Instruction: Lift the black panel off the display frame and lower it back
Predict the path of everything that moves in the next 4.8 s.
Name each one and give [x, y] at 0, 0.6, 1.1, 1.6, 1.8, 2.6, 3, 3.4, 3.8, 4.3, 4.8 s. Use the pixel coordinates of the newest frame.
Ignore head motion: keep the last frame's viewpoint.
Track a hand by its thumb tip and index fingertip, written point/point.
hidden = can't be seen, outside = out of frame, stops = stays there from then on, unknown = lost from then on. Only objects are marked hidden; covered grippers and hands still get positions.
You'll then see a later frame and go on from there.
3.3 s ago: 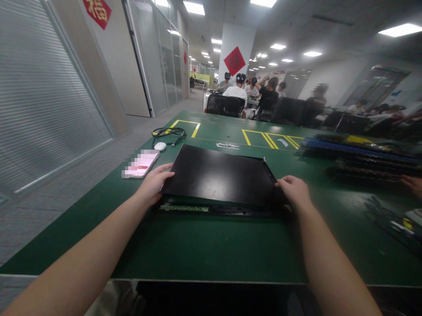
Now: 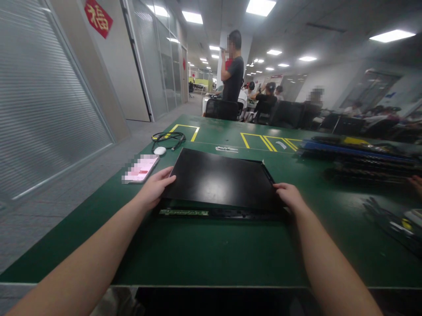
left hand: [179, 179]/[180, 166] [178, 180]/[180, 169] [177, 184]/[177, 176] [176, 185]/[175, 177] [177, 185]/[176, 178] [175, 207]/[183, 185] [175, 207]/[183, 187] [176, 205]/[184, 188] [175, 204]/[183, 188] [171, 187]/[174, 183] [169, 188]/[174, 185]

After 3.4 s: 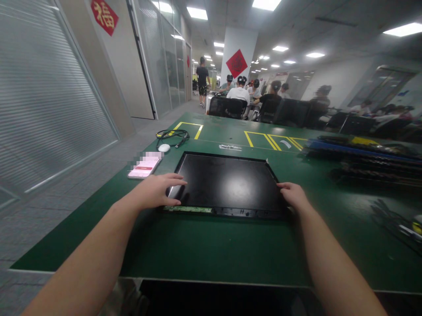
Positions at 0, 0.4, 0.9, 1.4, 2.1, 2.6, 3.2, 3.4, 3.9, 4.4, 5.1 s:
left hand: [179, 202]/[187, 185] [178, 201]/[187, 185] [175, 184]/[177, 180] [172, 184]/[177, 182] [170, 186]/[178, 183] [181, 191]/[180, 179] [183, 201]/[192, 191] [183, 201]/[194, 193] [183, 189]/[181, 174] [172, 182]/[173, 179] [174, 169]/[176, 162]

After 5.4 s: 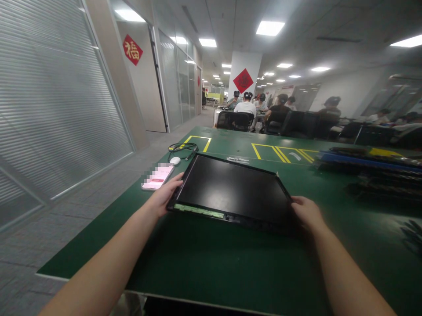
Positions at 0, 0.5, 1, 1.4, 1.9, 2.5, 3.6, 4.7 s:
black flat panel: [234, 188] [234, 188] [234, 188] [232, 187] [230, 180] [244, 178] hidden [316, 186]
black display frame with green circuit strip: [231, 218] [231, 220] [232, 225] stops
left hand: [184, 183]/[185, 173] [191, 190]/[193, 179] [190, 186]/[192, 179] [193, 185]/[194, 178] [191, 183]/[193, 172] [187, 179]/[190, 172] [195, 200]/[189, 185] [196, 201]/[190, 187]
right hand: [291, 205]/[289, 198] [293, 205]/[289, 198] [292, 205]/[287, 198] [293, 204]/[289, 194] [290, 195]/[286, 195] [311, 187]/[299, 186] unknown

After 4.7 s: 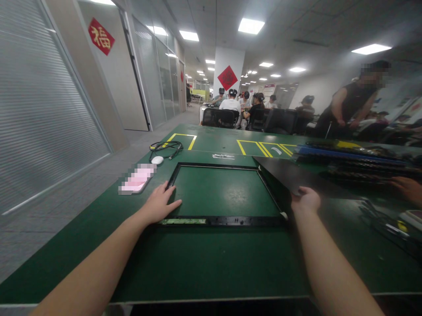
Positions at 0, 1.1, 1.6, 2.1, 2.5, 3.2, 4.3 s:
black flat panel: [293, 177] [294, 178] [284, 171] [273, 162] [253, 166] [232, 175] [207, 179]
left hand: [181, 201]/[175, 187] [181, 201]/[175, 188] [180, 201]/[174, 188] [174, 187]/[173, 181] [160, 173]/[171, 179] [163, 177]/[153, 186] [153, 182]/[151, 178]

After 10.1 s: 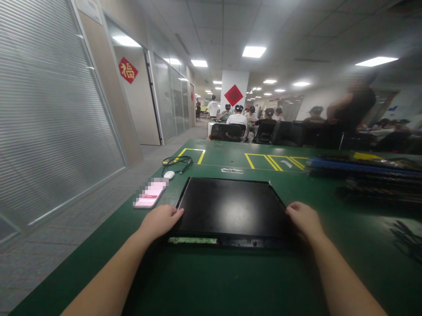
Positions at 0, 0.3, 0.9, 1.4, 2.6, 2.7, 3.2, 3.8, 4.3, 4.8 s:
left hand: [184, 210]/[175, 225] [184, 210]/[175, 225] [183, 210]/[175, 224] [182, 212]/[175, 223] [177, 211]/[174, 207] [176, 211]/[175, 206] [177, 202]/[180, 197] [180, 200]/[179, 192] [185, 198]/[178, 191] [182, 201]/[186, 195]

